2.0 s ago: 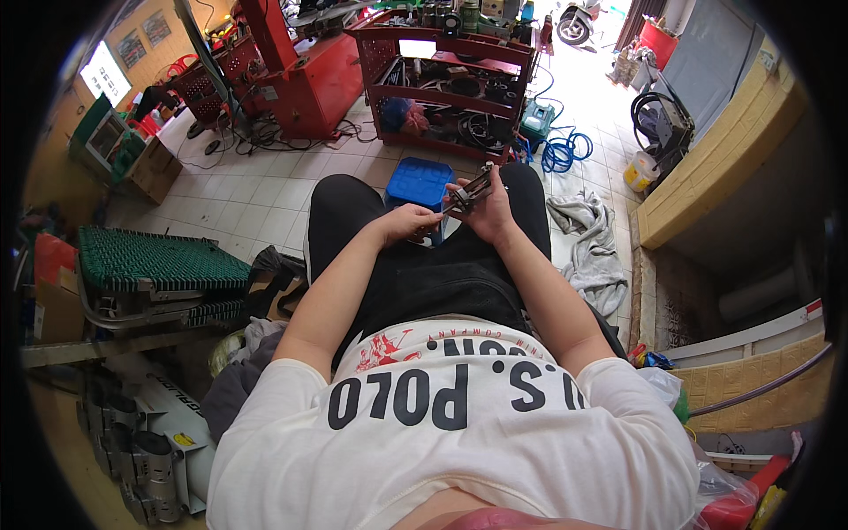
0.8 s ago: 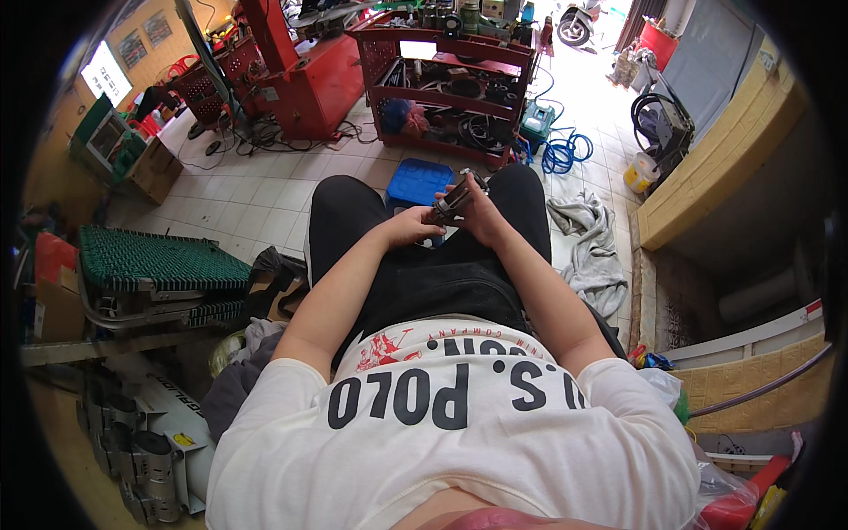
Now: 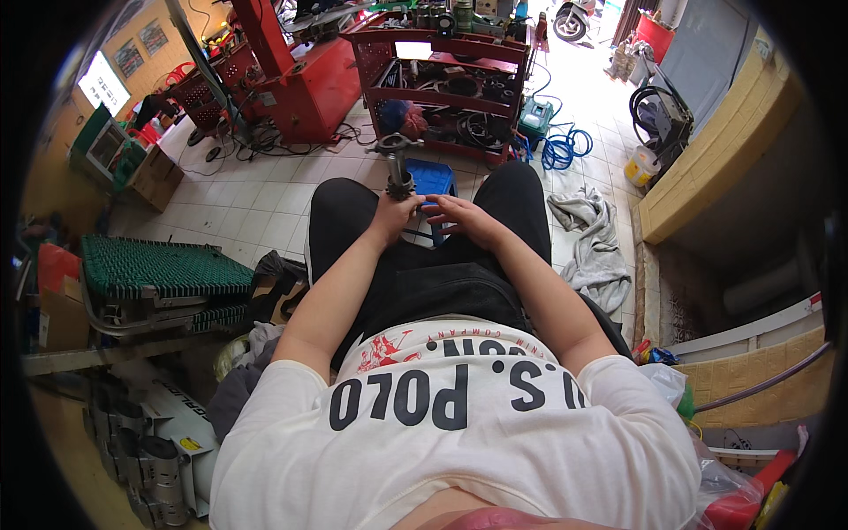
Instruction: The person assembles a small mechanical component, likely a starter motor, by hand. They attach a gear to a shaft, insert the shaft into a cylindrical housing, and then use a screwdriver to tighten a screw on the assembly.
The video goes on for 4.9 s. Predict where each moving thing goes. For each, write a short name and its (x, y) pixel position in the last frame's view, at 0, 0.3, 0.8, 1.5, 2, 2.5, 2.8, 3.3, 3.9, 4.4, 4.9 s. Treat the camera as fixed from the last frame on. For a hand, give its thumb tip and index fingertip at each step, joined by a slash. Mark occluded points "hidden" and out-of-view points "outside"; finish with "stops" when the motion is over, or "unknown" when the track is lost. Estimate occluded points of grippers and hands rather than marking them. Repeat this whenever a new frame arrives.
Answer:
metal bearing puller with gear-shaped plate and threaded shaft: (398, 174) (376, 166) (412, 178) (433, 187) (402, 177) (415, 193) (422, 174) (393, 129) (410, 115) (446, 111) (429, 119)
left hand: (423, 197)/(412, 203) (414, 188)/(398, 196) (433, 204)/(429, 205) (444, 213)/(443, 210) (433, 203)/(421, 207) (427, 206)/(416, 204) (432, 185)/(424, 185) (407, 120)/(408, 126) (423, 137)/(416, 143) (433, 147)/(433, 144) (414, 154)/(416, 153)
right hand: (440, 198)/(426, 198) (439, 201)/(424, 205) (431, 212)/(426, 204) (424, 229)/(424, 203) (423, 234)/(425, 200) (426, 228)/(434, 204) (425, 197)/(434, 192) (407, 135)/(411, 127) (409, 134)/(407, 135) (424, 120)/(418, 121) (436, 132)/(436, 136)

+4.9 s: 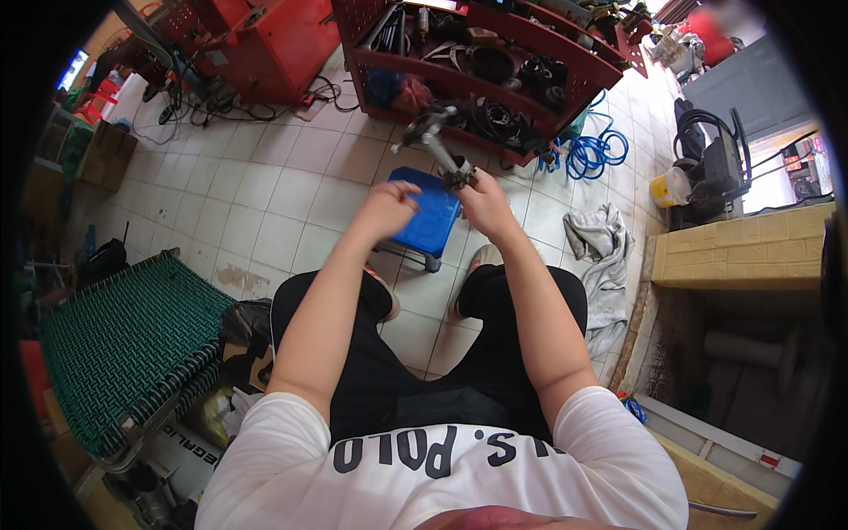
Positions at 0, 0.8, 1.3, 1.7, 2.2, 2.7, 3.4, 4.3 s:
metal bearing puller with gear-shaped plate and threaded shaft: (444, 155) (410, 192) (403, 180) (412, 171) (426, 207) (422, 217) stops
left hand: (413, 204)/(415, 194) (375, 149)/(385, 148) (357, 153)/(378, 154) (365, 156)/(392, 161) (364, 148)/(375, 154) (378, 150)/(389, 156) (396, 160)/(397, 163) (419, 209)/(417, 189)
right hand: (453, 184)/(450, 187) (434, 215)/(439, 206) (452, 179)/(442, 172) (445, 157)/(445, 157) (427, 192)/(436, 189) (426, 206)/(431, 203) (432, 207)/(426, 199) (424, 206)/(432, 198)

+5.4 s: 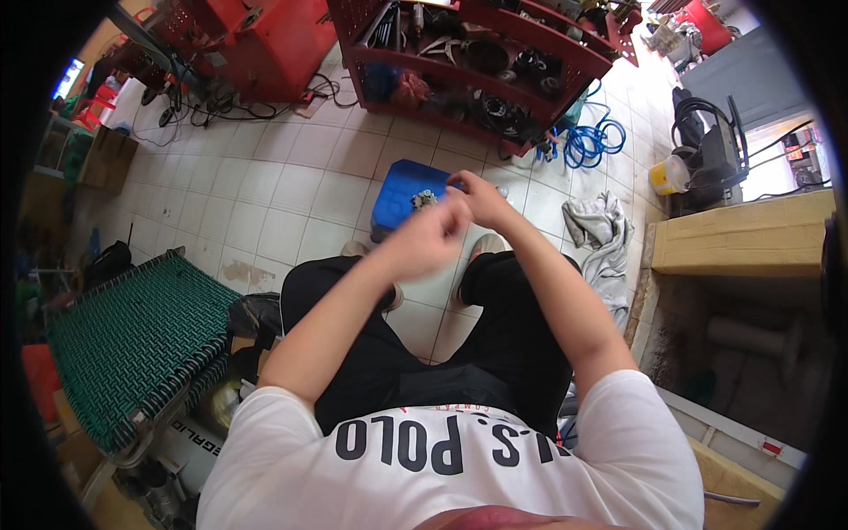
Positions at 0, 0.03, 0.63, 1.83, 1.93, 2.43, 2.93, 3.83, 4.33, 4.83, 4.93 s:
metal bearing puller with gear-shaped plate and threaded shaft: (424, 201) (424, 201) (424, 201) (426, 201) (427, 201) (426, 201) (412, 167) (416, 180) (412, 177) (423, 184) (428, 186)
left hand: (454, 254)/(453, 239) (467, 295)/(468, 277) (615, 419)/(621, 429) (420, 210)/(422, 193) (420, 210)/(423, 195) (421, 197)/(418, 192) (413, 161)/(408, 157) (416, 161)/(413, 156) (411, 158)/(408, 155) (425, 171)/(424, 163) (429, 174)/(429, 168)
right hand: (449, 192)/(450, 187) (456, 193)/(458, 187) (502, 246)/(502, 227) (424, 207)/(431, 194) (424, 207)/(431, 193) (424, 204)/(431, 195) (436, 179)/(441, 181) (415, 207)/(425, 171) (418, 200)/(426, 180) (415, 203)/(430, 161) (415, 203)/(431, 160)

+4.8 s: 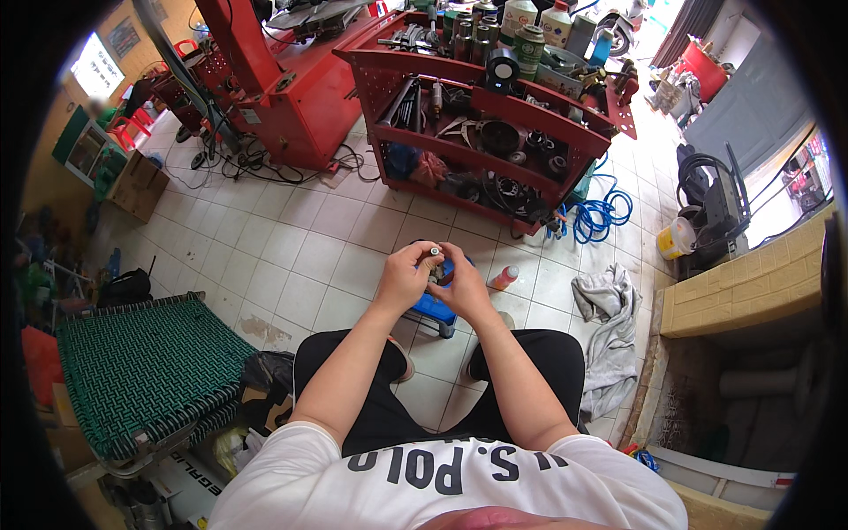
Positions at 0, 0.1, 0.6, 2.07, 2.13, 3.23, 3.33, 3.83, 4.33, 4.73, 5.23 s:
right hand: (429, 285)/(444, 247) (429, 285)/(445, 246) (431, 285)/(448, 253) (431, 281)/(445, 262) (428, 284)/(441, 268) (439, 277)/(455, 252) (439, 279)/(453, 253) (441, 279)/(454, 255) (440, 282)/(452, 259) (436, 277)/(451, 251) (436, 281)/(447, 252)

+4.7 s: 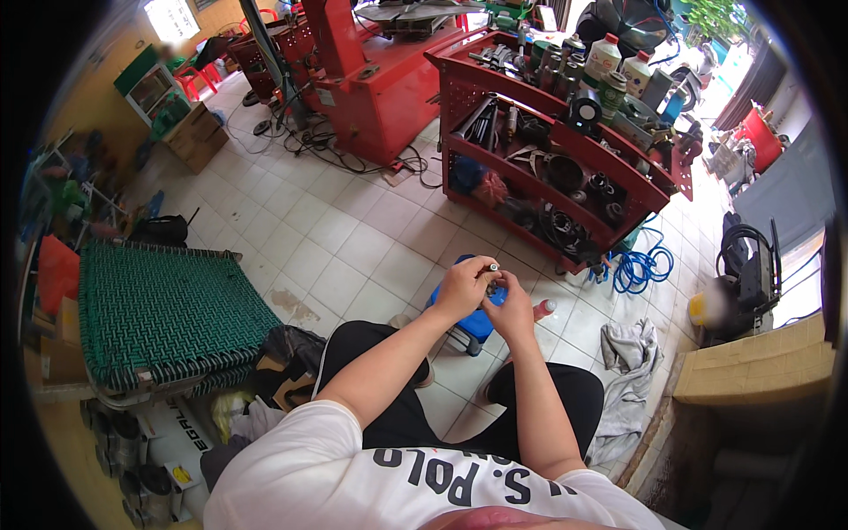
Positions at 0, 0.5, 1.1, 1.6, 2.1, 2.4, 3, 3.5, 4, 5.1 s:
metal bearing puller with gear-shaped plate and threaded shaft: (494, 282) (492, 283) (491, 282) (491, 283) (483, 278) (489, 282) (487, 279) (480, 278) stops
left hand: (494, 273)/(494, 265) (492, 273)/(492, 264) (494, 272)/(492, 265) (494, 272)/(494, 265) (486, 266)/(487, 258) (491, 270)/(492, 263) (490, 267)/(489, 261) (483, 256)/(482, 250) (485, 257)/(484, 250) (480, 251)/(478, 245)
right hand: (483, 293)/(501, 271) (482, 296)/(498, 272) (482, 294)/(500, 270) (484, 293)/(502, 268) (478, 294)/(489, 280) (483, 297)/(501, 273) (483, 296)/(501, 271) (481, 298)/(498, 271) (478, 299)/(494, 270) (495, 277)/(495, 273)

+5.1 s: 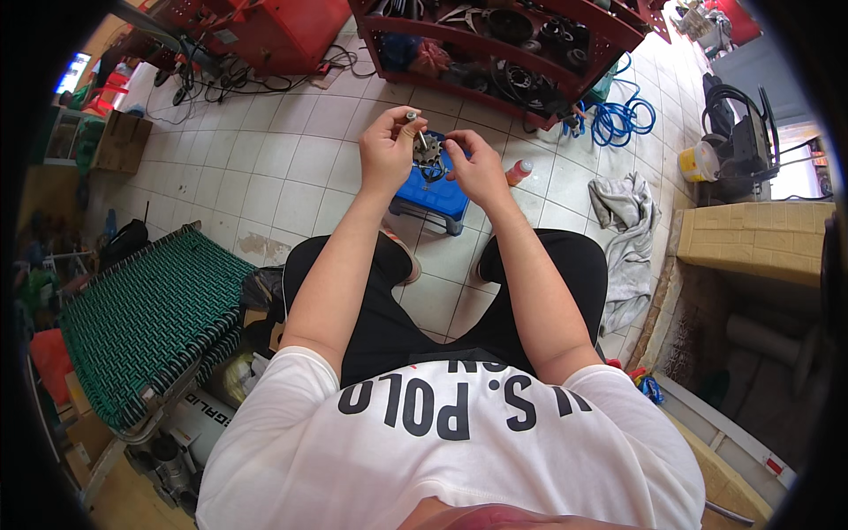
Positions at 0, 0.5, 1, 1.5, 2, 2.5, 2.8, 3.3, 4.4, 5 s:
right hand: (448, 144)/(448, 140) (449, 141)/(448, 135) (450, 145)/(455, 132) (435, 160)/(444, 133) (426, 166)/(427, 148) (443, 151)/(448, 134) (443, 151)/(450, 131) (437, 157)/(446, 130) (447, 147)/(452, 131) (440, 153)/(448, 132)

